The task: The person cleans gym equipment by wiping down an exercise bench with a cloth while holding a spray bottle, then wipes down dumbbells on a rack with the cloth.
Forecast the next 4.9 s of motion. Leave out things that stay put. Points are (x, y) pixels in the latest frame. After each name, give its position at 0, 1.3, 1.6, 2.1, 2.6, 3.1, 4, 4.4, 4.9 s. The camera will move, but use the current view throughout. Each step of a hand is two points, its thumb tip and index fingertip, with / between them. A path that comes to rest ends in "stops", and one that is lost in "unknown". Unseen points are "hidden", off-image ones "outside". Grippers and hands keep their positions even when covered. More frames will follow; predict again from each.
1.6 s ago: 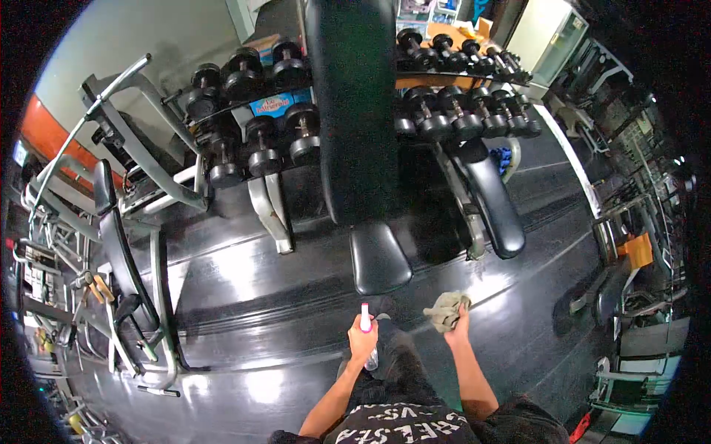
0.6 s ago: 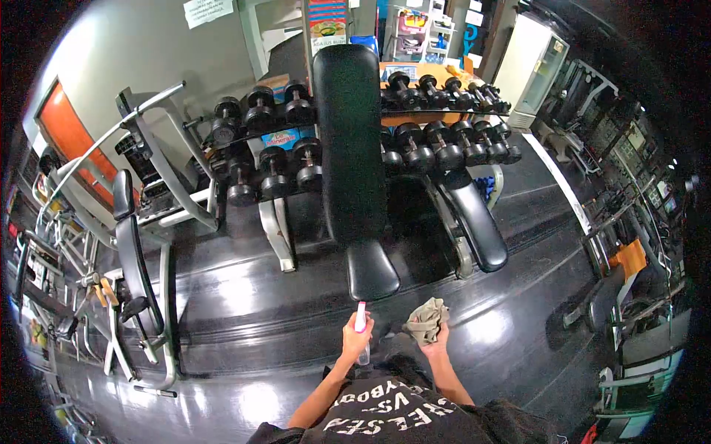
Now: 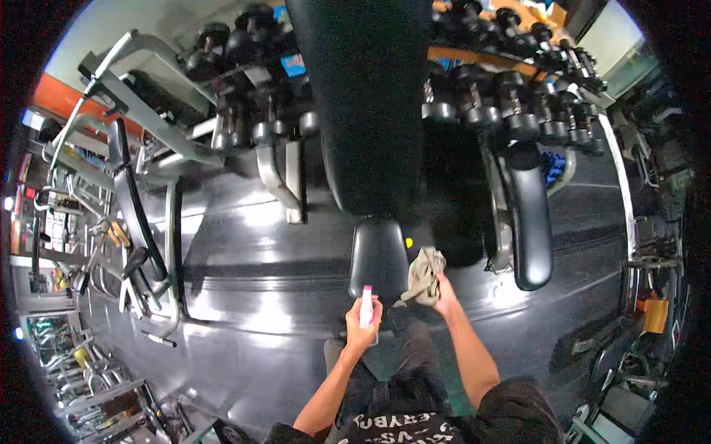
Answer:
pink and white spray bottle: (367, 312) (347, 297) (337, 300) (308, 307) (290, 308) (286, 311) (305, 307) (318, 307) (327, 299)
beige cleaning cloth: (424, 276) (389, 217) (406, 241) (401, 299) (352, 299) (359, 224) (385, 296) (384, 260) (375, 229)
left hand: (379, 302)/(376, 297) (358, 287)/(355, 286) (348, 292)/(346, 291) (319, 301)/(317, 296) (303, 303)/(301, 299) (297, 302)/(295, 300) (315, 298)/(314, 295) (330, 299)/(328, 296) (338, 292)/(337, 289)
right hand: (437, 266)/(425, 262) (394, 222)/(390, 212) (406, 244)/(411, 235) (397, 299)/(408, 293) (357, 296)/(365, 298) (353, 232)/(354, 225) (391, 305)/(381, 299) (386, 250)/(386, 238) (382, 238)/(369, 233)

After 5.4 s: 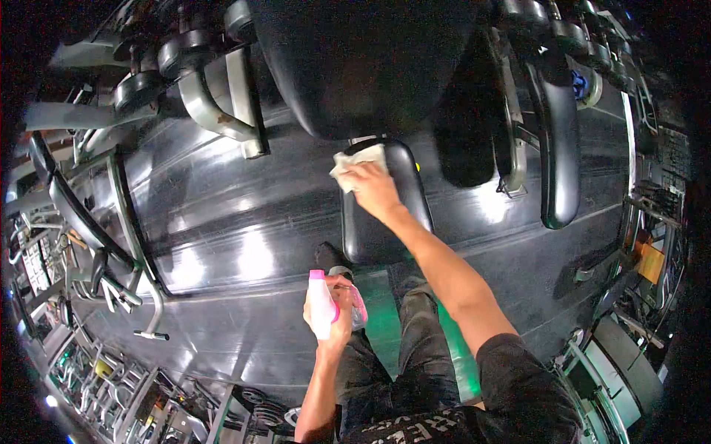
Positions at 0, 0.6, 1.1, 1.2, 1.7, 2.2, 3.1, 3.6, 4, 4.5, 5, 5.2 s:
pink and white spray bottle: (327, 305) (333, 315) (310, 322) (311, 320) (300, 323) (302, 327) (286, 331) (302, 332) (298, 329) (311, 328) (327, 328) (330, 327)
beige cleaning cloth: (358, 165) (433, 163) (371, 151) (369, 155) (365, 150) (370, 153) (355, 255) (355, 167) (364, 262) (423, 249) (398, 154) (406, 182)
left hand: (343, 285)/(340, 281) (350, 300)/(345, 292) (327, 305)/(324, 297) (327, 304)/(324, 296) (316, 305)/(312, 300) (316, 316)/(316, 315) (301, 318)/(297, 311) (316, 316)/(313, 313) (315, 312)/(310, 307) (326, 311)/(322, 306) (344, 312)/(340, 307) (349, 310)/(344, 305)
right hand: (357, 182)/(345, 175) (435, 164)/(431, 149) (367, 167)/(374, 144) (364, 172)/(373, 145) (363, 160)/(369, 132) (362, 162)/(370, 138) (369, 266)/(360, 246) (357, 184)/(360, 159) (375, 272)/(368, 252) (441, 246)/(422, 242) (407, 165)/(401, 145) (414, 199)/(411, 177)

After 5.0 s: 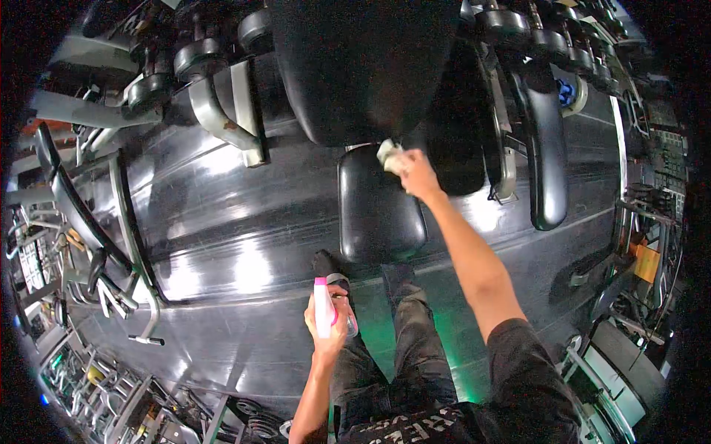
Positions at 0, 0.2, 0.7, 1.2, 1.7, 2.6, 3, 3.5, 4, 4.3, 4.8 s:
pink and white spray bottle: (328, 310) (330, 308) (329, 305) (334, 306) (334, 302) (318, 332) (299, 340) (306, 344) (289, 341) (277, 338) (266, 337)
beige cleaning cloth: (392, 158) (400, 183) (433, 263) (374, 157) (388, 264) (401, 240) (321, 278) (395, 193) (417, 244) (362, 258) (337, 232)
left hand: (344, 294)/(339, 289) (348, 291)/(344, 287) (347, 287)/(341, 282) (350, 290)/(347, 286) (351, 286)/(347, 279) (337, 316)/(332, 312) (318, 329)/(314, 323) (325, 333)/(321, 326) (307, 331)/(303, 325) (296, 328)/(292, 322) (284, 327)/(279, 319)
right hand: (401, 168)/(395, 149) (407, 198)/(404, 178) (434, 261)/(438, 252) (377, 170)/(369, 153) (398, 273)/(384, 262) (398, 254)/(401, 233) (333, 272)/(336, 260) (402, 210)/(401, 189) (409, 254)/(423, 240) (350, 267)/(365, 256) (347, 245)/(337, 230)

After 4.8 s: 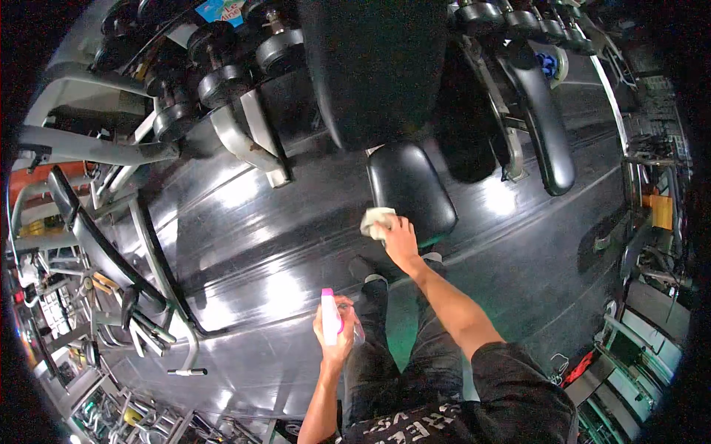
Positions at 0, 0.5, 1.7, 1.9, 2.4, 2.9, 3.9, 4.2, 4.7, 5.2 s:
pink and white spray bottle: (333, 319) (360, 323) (615, 300) (626, 273) (635, 133) (591, 29) hidden hidden hidden hidden
beige cleaning cloth: (378, 223) (479, 225) (630, 260) (632, 250) (633, 137) (600, 35) hidden outside outside outside
left hand: (350, 305)/(345, 299) (380, 306)/(374, 300) (627, 286)/(629, 270) (636, 262)/(636, 246) (640, 129)/(634, 112) (593, 21)/(580, 7) unknown
right hand: (388, 234)/(377, 221) (483, 228)/(482, 217) (642, 260)/(631, 242) (645, 254)/(634, 231) (647, 143)/(629, 124) (615, 36)/(593, 21) unknown

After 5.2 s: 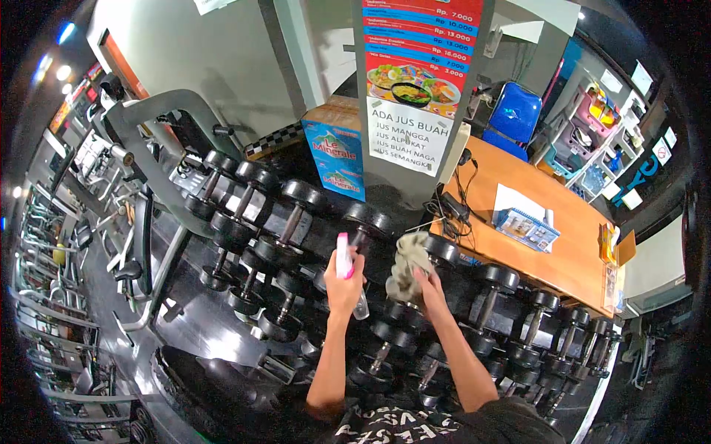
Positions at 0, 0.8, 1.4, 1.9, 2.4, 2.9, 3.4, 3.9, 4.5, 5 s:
pink and white spray bottle: (348, 269) (322, 284) (327, 285) (334, 285) (334, 287) (330, 286) (329, 285) (334, 286) (336, 285) (326, 295)
beige cleaning cloth: (409, 268) (357, 207) (369, 214) (393, 240) (372, 220) (365, 216) (386, 229) (393, 212) (381, 199) (373, 190)
left hand: (362, 252)/(356, 248) (334, 266)/(327, 262) (339, 270)/(332, 263) (347, 266)/(338, 263) (344, 269)/(337, 262) (342, 269)/(334, 265) (343, 269)/(334, 265) (347, 270)/(339, 265) (348, 267)/(342, 262) (340, 278)/(335, 274)
right hand: (416, 267)/(418, 258) (336, 222)/(337, 215) (374, 231)/(371, 211) (398, 235)/(400, 239) (335, 212)/(332, 203) (336, 216)/(333, 211) (390, 237)/(392, 219) (390, 207)/(391, 200) (380, 186)/(374, 182) (369, 180)/(368, 178)

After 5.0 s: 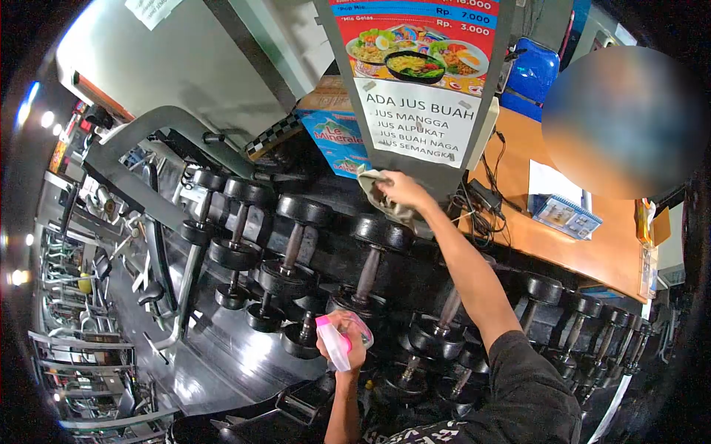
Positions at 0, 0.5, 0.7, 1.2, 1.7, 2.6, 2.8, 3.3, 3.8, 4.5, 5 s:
pink and white spray bottle: (338, 341) (339, 341) (341, 342) (341, 338) (348, 334) (338, 348) (337, 347) (338, 349) (363, 344) (352, 338) (343, 338)
beige cleaning cloth: (383, 194) (347, 218) (349, 221) (394, 235) (390, 298) (343, 277) (337, 249) (366, 253) (440, 300) (376, 265) (361, 294)
left hand: (352, 319)/(345, 315) (353, 319)/(343, 315) (355, 318)/(345, 313) (355, 316)/(346, 314) (360, 318)/(355, 323) (351, 323)/(342, 320) (350, 323)/(342, 322) (348, 326)/(342, 323) (375, 332)/(369, 325) (360, 324)/(353, 319) (348, 322)/(341, 317)
right hand: (377, 183)/(375, 180) (360, 209)/(351, 207) (370, 217)/(355, 215) (406, 256)/(391, 244) (396, 272)/(382, 277) (352, 265)/(339, 261) (351, 243)/(342, 236) (380, 250)/(371, 240) (458, 300)/(444, 287) (384, 287)/(378, 267) (379, 302)/(368, 286)

